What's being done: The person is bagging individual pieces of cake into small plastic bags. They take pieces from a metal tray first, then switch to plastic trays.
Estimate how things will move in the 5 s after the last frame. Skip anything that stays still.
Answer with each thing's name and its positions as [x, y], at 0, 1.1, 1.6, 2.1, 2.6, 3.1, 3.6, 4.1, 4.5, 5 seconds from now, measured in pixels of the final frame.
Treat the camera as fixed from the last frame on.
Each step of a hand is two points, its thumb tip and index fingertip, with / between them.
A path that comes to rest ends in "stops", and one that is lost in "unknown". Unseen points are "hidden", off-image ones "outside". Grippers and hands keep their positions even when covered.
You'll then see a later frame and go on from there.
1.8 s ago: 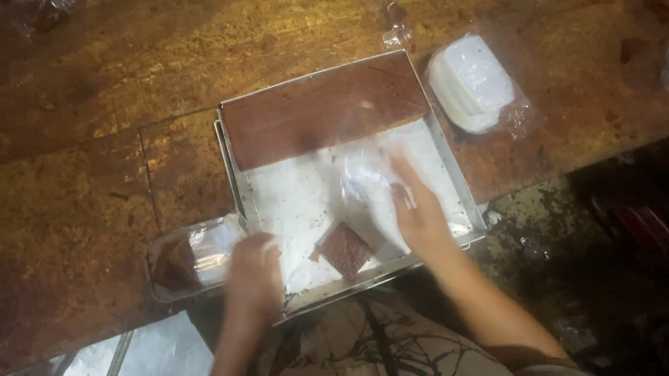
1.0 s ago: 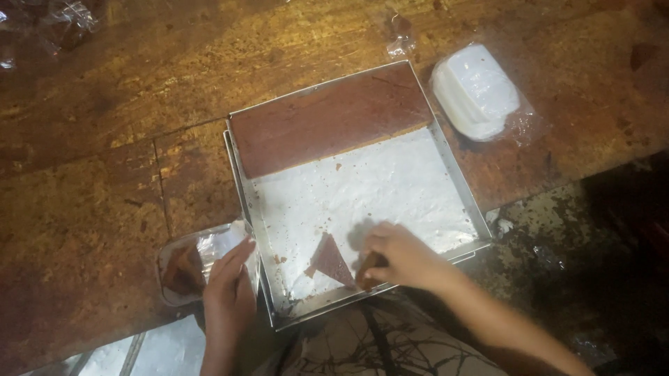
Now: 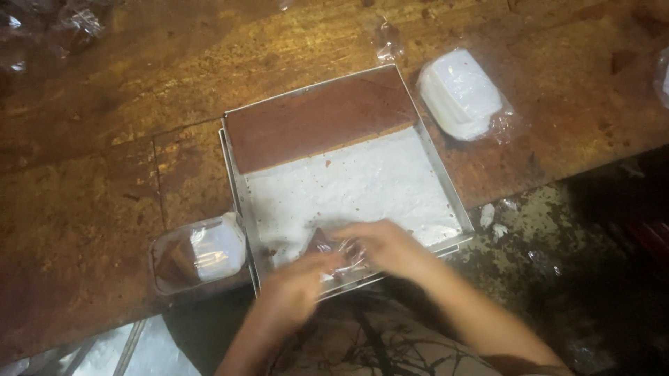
triangular cake piece: [319, 243] [302, 268] [353, 218] [289, 222] hidden hidden hidden hidden hidden hidden
small clear plastic bag: hidden [219, 239] [216, 236] [285, 226] hidden hidden hidden hidden hidden hidden
left hand: [317, 276]/[341, 262] [237, 261]/[244, 257] [216, 261]/[228, 240] [279, 244]/[285, 202] [309, 277]/[312, 248] [305, 286]/[306, 260] [316, 297]/[306, 267] [292, 282]/[298, 265] [242, 253]/[231, 238] [220, 258]/[223, 257]
right hand: [371, 252]/[326, 236] [315, 284]/[288, 242] [358, 218]/[360, 210] [303, 237]/[280, 225] [363, 123]/[371, 89] [249, 140]/[249, 106] [229, 141]/[242, 122] [261, 236]/[270, 213] [333, 185]/[332, 153] [332, 182]/[339, 170]

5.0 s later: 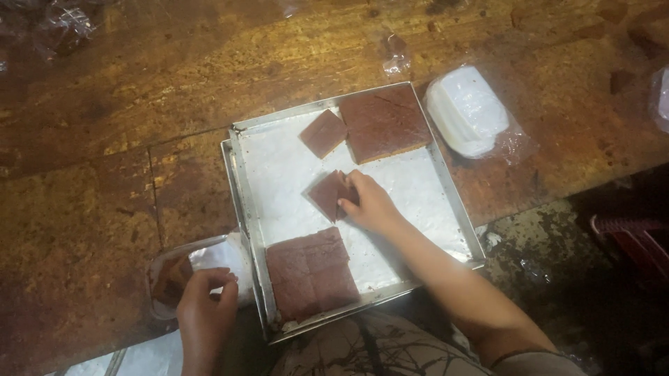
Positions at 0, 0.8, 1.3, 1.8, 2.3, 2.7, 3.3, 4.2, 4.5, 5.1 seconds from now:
triangular cake piece: [343, 190] [399, 176] [315, 243] hidden hidden hidden hidden hidden hidden hidden
triangular cake piece: [327, 198] [348, 204] [348, 204] [348, 204] [354, 200] [309, 259] [269, 252] hidden hidden hidden
triangular cake piece: [331, 240] [331, 240] [331, 240] [331, 240] [331, 240] [331, 240] [331, 240] [331, 240] [326, 240] [344, 227]
small clear plastic bag: [217, 263] [223, 258] [304, 235] hidden hidden hidden hidden hidden hidden hidden
small clear plastic bag: hidden hidden hidden [219, 258] [219, 261] [236, 260] [259, 256] [329, 215] hidden hidden
small clear plastic bag: hidden hidden hidden hidden hidden hidden hidden hidden [222, 259] [247, 260]
left hand: [227, 284]/[230, 283] [238, 285]/[238, 247] [315, 295]/[334, 263] [243, 279]/[240, 267] [243, 277]/[236, 272] [246, 295]/[256, 249] [258, 279]/[262, 237] [263, 268]/[257, 250] [238, 277]/[252, 283] [247, 295]/[268, 263]
right hand: [342, 202]/[350, 190] [406, 182]/[416, 169] [326, 260]/[310, 227] [342, 205]/[339, 176] [358, 212]/[351, 190] [310, 268]/[302, 251] [277, 277]/[274, 265] [351, 223]/[323, 205] [315, 252]/[303, 209] [339, 243]/[326, 228]

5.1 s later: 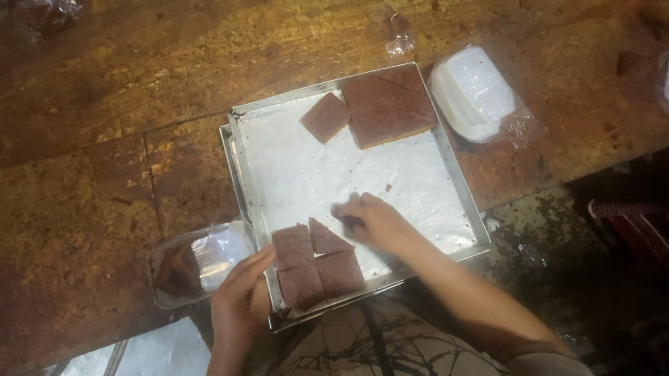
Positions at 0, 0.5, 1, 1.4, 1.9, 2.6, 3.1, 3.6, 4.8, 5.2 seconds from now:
triangular cake piece: [349, 216] [312, 260] [303, 267] [290, 276] [290, 276] [290, 276] hidden hidden hidden hidden
triangular cake piece: [326, 240] [326, 236] [327, 232] [293, 250] [277, 175] stops
triangular cake piece: [299, 239] [299, 239] [299, 239] [299, 239] [299, 239] [311, 216] [297, 226] hidden hidden hidden
small clear plastic bag: [251, 251] [304, 249] [292, 246] [280, 242] [244, 241] [248, 237] [299, 232] hidden hidden hidden
small clear plastic bag: hidden hidden hidden hidden hidden hidden hidden [224, 256] [395, 197] hidden
left hand: [252, 286]/[273, 253] [302, 286]/[314, 238] [289, 280]/[292, 233] [291, 276]/[293, 233] [254, 273]/[236, 234] [258, 274]/[261, 236] [317, 293]/[338, 260] [242, 273]/[244, 265] [252, 275]/[240, 290] [246, 275]/[246, 267]
right hand: [344, 232]/[331, 217] [307, 258]/[295, 246] [332, 253]/[311, 220] [325, 260]/[293, 254] [318, 249]/[310, 219] [311, 229]/[303, 206] [323, 247]/[309, 219] [273, 307]/[264, 256] [385, 196]/[379, 193] [337, 254]/[343, 264]

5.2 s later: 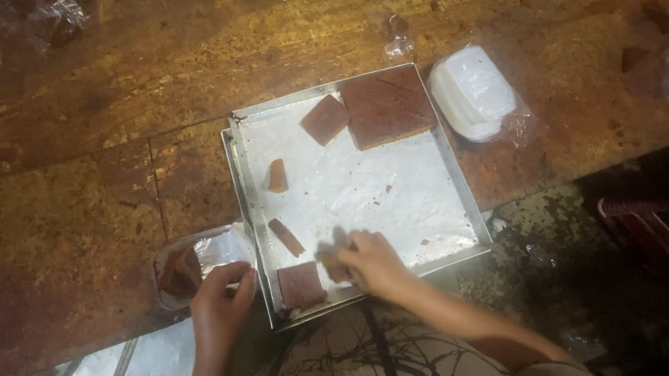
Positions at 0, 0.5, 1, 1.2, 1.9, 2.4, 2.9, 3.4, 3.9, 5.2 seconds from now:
triangular cake piece: [285, 237] [285, 237] [285, 237] [285, 237] [285, 237] [285, 237] [269, 264] [295, 242] [302, 251] hidden
triangular cake piece: [334, 261] [309, 265] hidden hidden hidden hidden hidden hidden hidden hidden
triangular cake piece: [333, 281] [333, 281] [333, 281] [338, 256] [316, 248] hidden hidden hidden hidden hidden
triangular cake piece: [306, 278] [306, 278] [306, 278] [306, 278] [306, 278] [306, 278] [306, 278] [306, 278] [306, 278] [309, 248]
small clear plastic bag: [225, 254] [289, 252] hidden hidden hidden hidden hidden hidden hidden hidden
small clear plastic bag: hidden hidden [228, 251] [226, 252] [303, 241] hidden hidden hidden hidden hidden
small clear plastic bag: hidden hidden hidden hidden hidden [225, 251] [228, 252] [243, 247] [285, 244] hidden
left hand: [248, 275]/[248, 268] [297, 283]/[297, 242] [251, 270]/[245, 276] [231, 270]/[223, 268] [331, 303]/[341, 273] [245, 270]/[246, 260] [248, 264]/[240, 264] [253, 286]/[261, 248] [284, 268]/[283, 238] [245, 266]/[247, 248]
right hand: [337, 254]/[344, 265] [333, 278]/[295, 247] [357, 235]/[345, 204] [361, 265]/[330, 249] [329, 262]/[327, 247] [292, 252]/[282, 205] [268, 283]/[264, 255] [307, 265]/[294, 245] [300, 263]/[316, 260] [306, 239]/[277, 222]

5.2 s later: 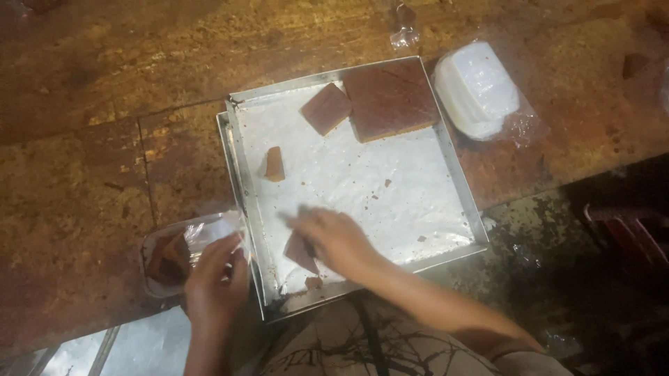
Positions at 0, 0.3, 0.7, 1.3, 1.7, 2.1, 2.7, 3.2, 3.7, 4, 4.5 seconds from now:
triangular cake piece: [274, 164] [274, 164] [274, 164] [274, 164] [274, 164] [274, 164] [274, 164] [274, 164] [248, 197] [254, 230] hidden
triangular cake piece: [306, 238] [286, 232] [364, 52] hidden hidden hidden hidden hidden hidden hidden hidden
triangular cake piece: [300, 254] [300, 254] [300, 254] [302, 201] [289, 209] [263, 238] [263, 256] hidden hidden hidden hidden
small clear plastic bag: [216, 232] [261, 220] [362, 46] hidden hidden hidden hidden hidden hidden hidden hidden
small clear plastic bag: hidden hidden hidden [213, 239] [210, 238] [212, 235] [256, 241] hidden hidden hidden hidden
small clear plastic bag: hidden hidden hidden hidden hidden hidden hidden [215, 242] [211, 236] [239, 225] hidden
left hand: [237, 254]/[241, 236] [274, 250]/[274, 210] [248, 248]/[237, 229] [235, 256]/[205, 247] [241, 255]/[228, 242] [233, 251]/[233, 240] [253, 274]/[258, 228] [237, 257]/[242, 266] [229, 267]/[232, 236] [246, 266]/[246, 218] [221, 247]/[212, 232]
right hand: [303, 228]/[273, 210] [313, 259]/[289, 228] [371, 173]/[384, 129] [318, 210]/[305, 194] [316, 220]/[298, 204] [290, 243]/[273, 234] [277, 268]/[259, 263] [311, 168]/[288, 150] [251, 197]/[236, 177] [263, 240]/[249, 231] [372, 93]/[396, 50]

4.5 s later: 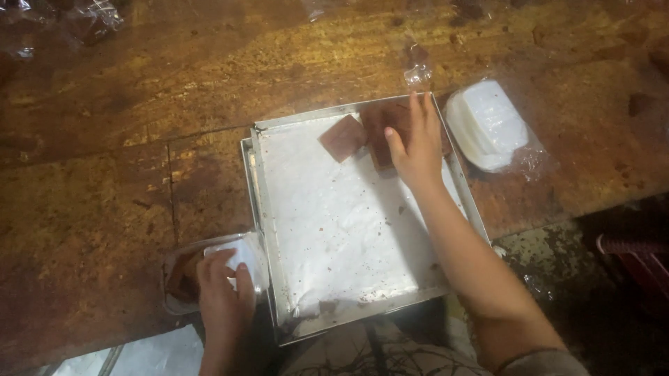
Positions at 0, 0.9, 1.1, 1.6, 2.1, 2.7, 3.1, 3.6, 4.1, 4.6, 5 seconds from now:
rectangular cake strip: [378, 141] [378, 141] [374, 139] [301, 212] [301, 221] stops
square cake piece: hidden hidden hidden [345, 254] [339, 280] [339, 280] [339, 280] [339, 280] [339, 280] [339, 280] hidden
triangular cake piece: hidden hidden hidden hidden [388, 203] [323, 246] hidden hidden hidden hidden hidden
triangular cake piece: hidden hidden hidden hidden [367, 247] [367, 247] [363, 246] [301, 259] [344, 160] hidden hidden
triangular cake piece: hidden hidden hidden hidden hidden hidden hidden hidden hidden [350, 215] [301, 264]
small clear plastic bag: [232, 258] [230, 258] [229, 256] [230, 255] [232, 258] [321, 251] hidden hidden hidden hidden hidden
small clear plastic bag: hidden hidden hidden hidden hidden hidden [236, 260] [277, 252] [350, 183] hidden hidden
small clear plastic bag: hidden hidden hidden hidden hidden hidden hidden hidden [235, 257] [232, 262] [264, 240]
left hand: [241, 269]/[234, 254] [245, 268]/[247, 259] [245, 266]/[250, 264] [257, 268]/[252, 258] [246, 280]/[249, 275] [331, 296]/[341, 258] [260, 279]/[256, 286] [271, 278]/[280, 239] [269, 265]/[264, 255] [251, 283]/[241, 285] [282, 273]/[284, 224]
right hand: [391, 130]/[414, 93] [397, 92]/[419, 92] [385, 107]/[403, 95] [343, 214]/[358, 197] [388, 216]/[392, 201] [342, 271]/[308, 239] [387, 247]/[356, 206] [324, 276]/[305, 257] [384, 215]/[371, 187] [348, 225]/[351, 212] [322, 285]/[293, 247]

